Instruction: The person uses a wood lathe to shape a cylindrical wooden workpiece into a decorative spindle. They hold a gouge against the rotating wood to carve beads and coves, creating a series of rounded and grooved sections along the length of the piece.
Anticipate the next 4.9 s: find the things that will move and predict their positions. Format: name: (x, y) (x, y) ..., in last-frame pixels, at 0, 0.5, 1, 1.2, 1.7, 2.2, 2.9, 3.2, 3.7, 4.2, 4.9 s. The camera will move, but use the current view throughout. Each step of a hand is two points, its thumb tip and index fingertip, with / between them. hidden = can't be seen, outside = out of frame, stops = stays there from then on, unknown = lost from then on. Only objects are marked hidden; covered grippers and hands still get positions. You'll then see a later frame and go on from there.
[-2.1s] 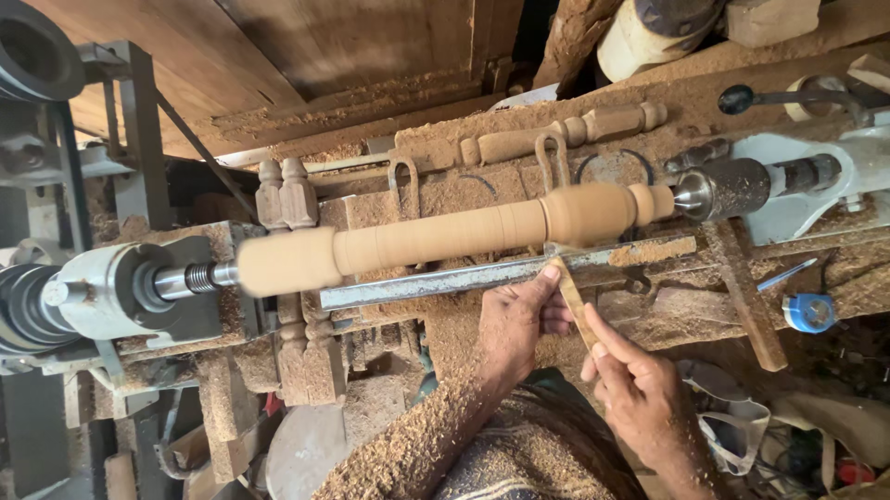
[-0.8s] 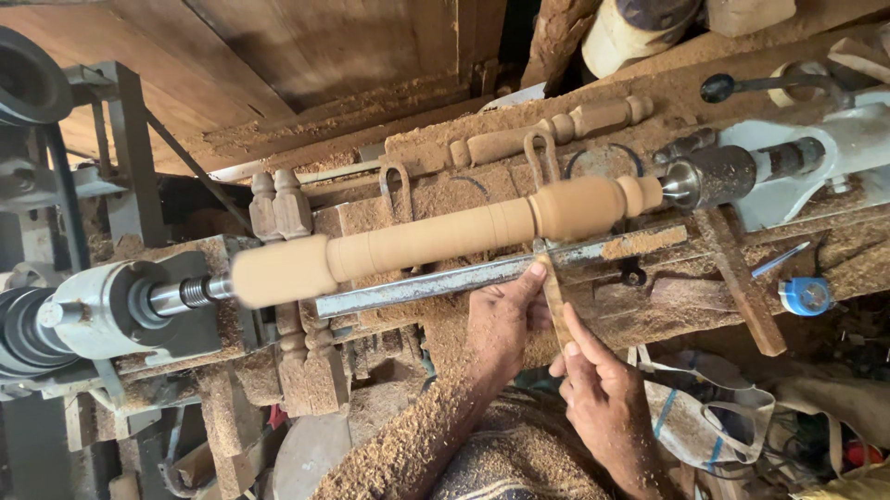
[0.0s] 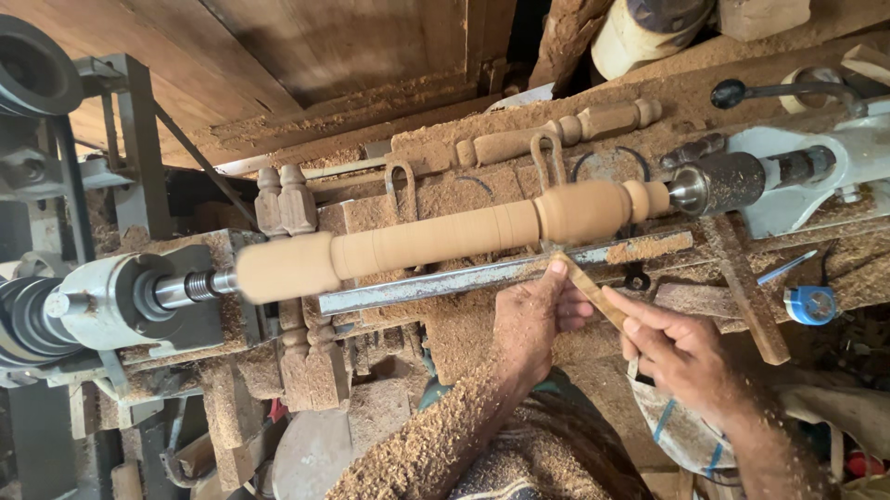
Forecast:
flat metal turning chisel: (595, 296) (556, 316) (556, 314) (559, 314) (566, 308) (570, 308) (585, 298) (582, 297) (570, 301) (588, 295) (604, 283)
left hand: (558, 267)/(578, 287) (543, 280)/(554, 302) (544, 277)/(555, 298) (544, 277)/(554, 296) (545, 274)/(556, 292) (550, 275)/(563, 293) (555, 270)/(571, 290) (553, 268)/(569, 288) (547, 268)/(560, 288) (557, 269)/(574, 289) (563, 263)/(583, 283)
right hand: (633, 330)/(613, 295) (553, 375)/(562, 328) (553, 370)/(565, 325) (563, 370)/(570, 324) (577, 363)/(576, 317) (582, 361)/(582, 316) (613, 352)/(603, 303) (605, 349)/(596, 301) (587, 353)/(581, 306) (623, 349)/(609, 307) (651, 314)/(624, 286)

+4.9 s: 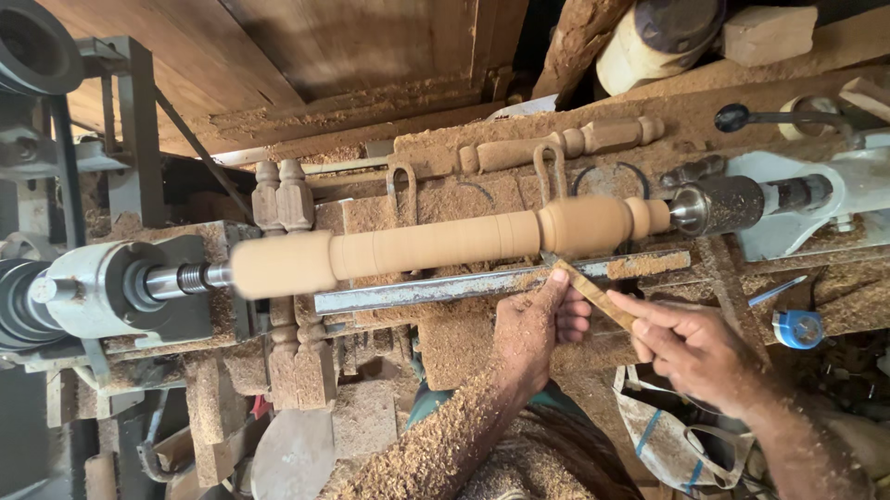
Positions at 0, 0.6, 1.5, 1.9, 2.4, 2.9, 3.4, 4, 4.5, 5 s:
flat metal turning chisel: (598, 297) (550, 322) (539, 317) (538, 318) (542, 315) (534, 318) (533, 318) (529, 321) stops
left hand: (559, 275)/(578, 296) (528, 294)/(542, 315) (516, 283)/(528, 298) (518, 285)/(528, 300) (518, 283)/(531, 302) (515, 285)/(528, 305) (509, 288)/(526, 308) stops
right hand: (643, 331)/(617, 301) (566, 379)/(562, 330) (553, 365)/(550, 322) (550, 368)/(547, 324) (558, 363)/(553, 320) (545, 370)/(543, 326) (548, 369)/(546, 325) (542, 373)/(538, 334) (533, 374)/(536, 335) (531, 372)/(536, 332)

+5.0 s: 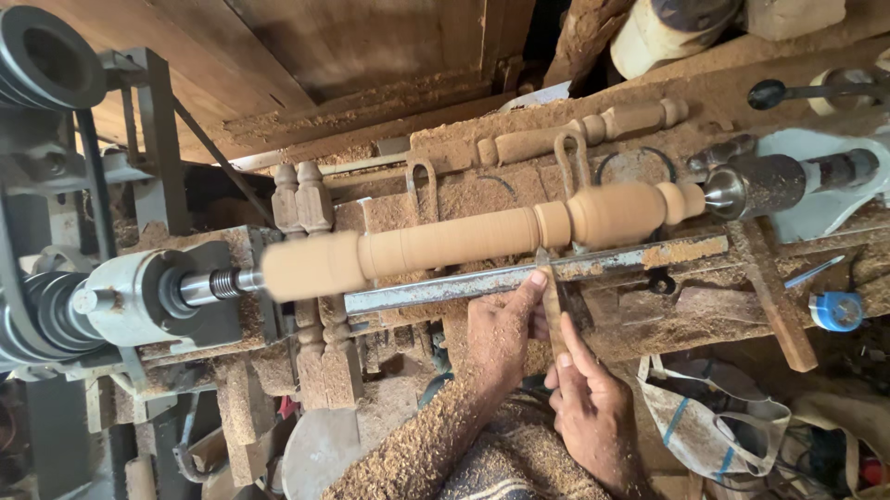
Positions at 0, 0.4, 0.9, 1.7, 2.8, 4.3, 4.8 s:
flat metal turning chisel: (552, 311) (554, 310) (552, 301) (498, 290) (534, 304) (572, 311) (572, 305)
left hand: (537, 280)/(550, 301) (539, 276)/(551, 298) (555, 304)/(563, 325) (502, 273)/(489, 305) (539, 335)/(547, 361) (549, 284)/(565, 296) (556, 277)/(570, 290)
right hand: (561, 365)/(564, 324) (560, 362)/(563, 319) (559, 354)/(556, 309) (480, 338)/(494, 284) (538, 284)/(543, 262) (577, 334)/(577, 296) (581, 345)/(581, 302)

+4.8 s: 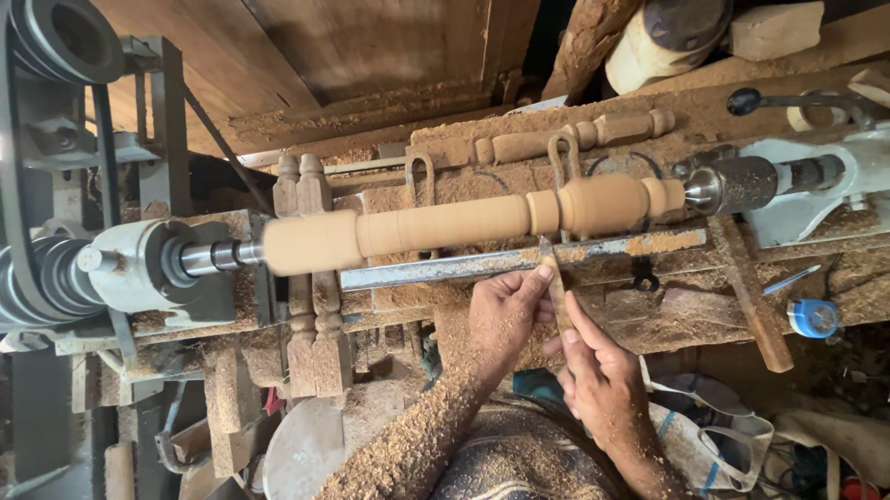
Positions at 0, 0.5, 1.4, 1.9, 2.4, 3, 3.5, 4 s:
flat metal turning chisel: (559, 299) (566, 295) (566, 294) (566, 294) (552, 296) (577, 292) (578, 294) (565, 297)
right hand: (567, 337)/(568, 297) (580, 336)/(575, 294) (578, 335)/(575, 292) (580, 329)/(574, 289) (557, 332)/(558, 291) (599, 322)/(585, 285) (599, 335)/(592, 297) (577, 338)/(574, 300)

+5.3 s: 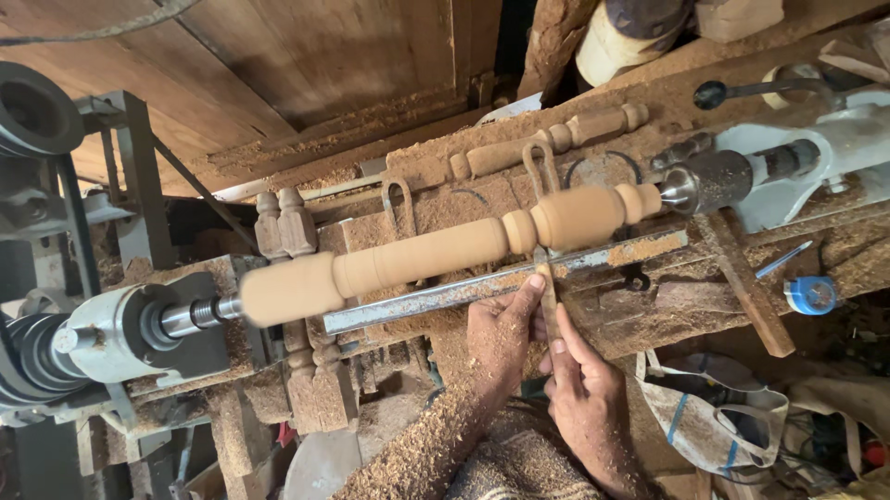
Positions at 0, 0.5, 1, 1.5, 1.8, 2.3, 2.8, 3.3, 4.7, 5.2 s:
flat metal turning chisel: (549, 306) (547, 294) (506, 286) (554, 302) (550, 299) (524, 300) (499, 292) (518, 317) (584, 285) (576, 287)
left hand: (535, 281)/(550, 308) (549, 302)/(560, 316) (504, 284)/(503, 309) (564, 344)/(571, 355) (568, 340)/(578, 348) (529, 341)/(534, 355) (480, 321)/(493, 346) (471, 386)/(497, 377) (549, 268)/(573, 288) (546, 280)/(565, 295)
right hand: (554, 347)/(557, 308) (552, 353)/(556, 304) (493, 338)/(495, 289) (557, 286)/(559, 258) (549, 284)/(547, 255) (534, 286)/(534, 261) (525, 293)/(524, 260) (521, 337)/(493, 342) (610, 306)/(586, 274) (600, 313)/(574, 281)

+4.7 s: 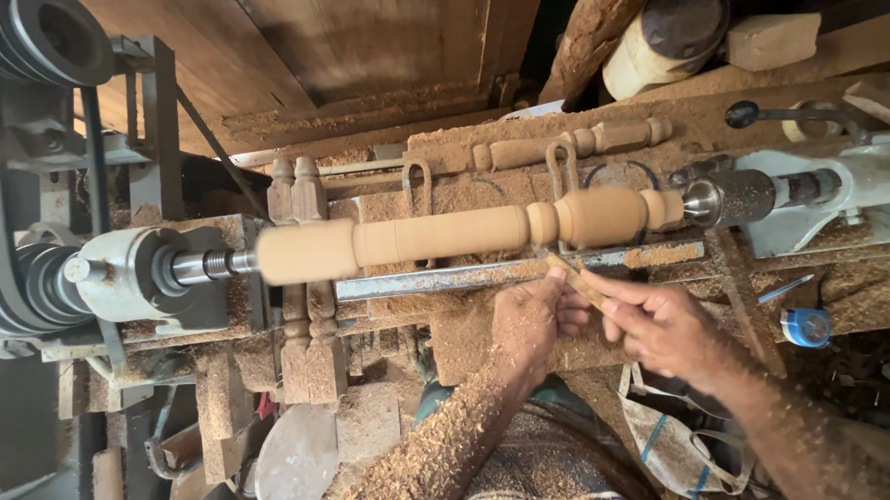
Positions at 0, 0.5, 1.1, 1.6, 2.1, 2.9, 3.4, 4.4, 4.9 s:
flat metal turning chisel: (590, 290) (582, 291) (553, 302) (590, 289) (582, 303) (545, 299) (505, 295) (570, 305) (570, 304)
left hand: (558, 269)/(579, 291) (554, 280)/(570, 298) (534, 275)/(548, 300) (556, 270)/(575, 289) (570, 343)/(574, 354) (555, 344)/(563, 364) (483, 325)/(483, 360) (556, 284)/(570, 298) (558, 280)/(571, 299)
right hand: (613, 314)/(593, 280) (603, 319)/(580, 285) (558, 334)/(558, 291) (613, 306)/(592, 275) (580, 337)/(575, 314) (546, 302)/(551, 265) (524, 311)/(529, 278) (576, 351)/(580, 308) (575, 349)/(578, 308)

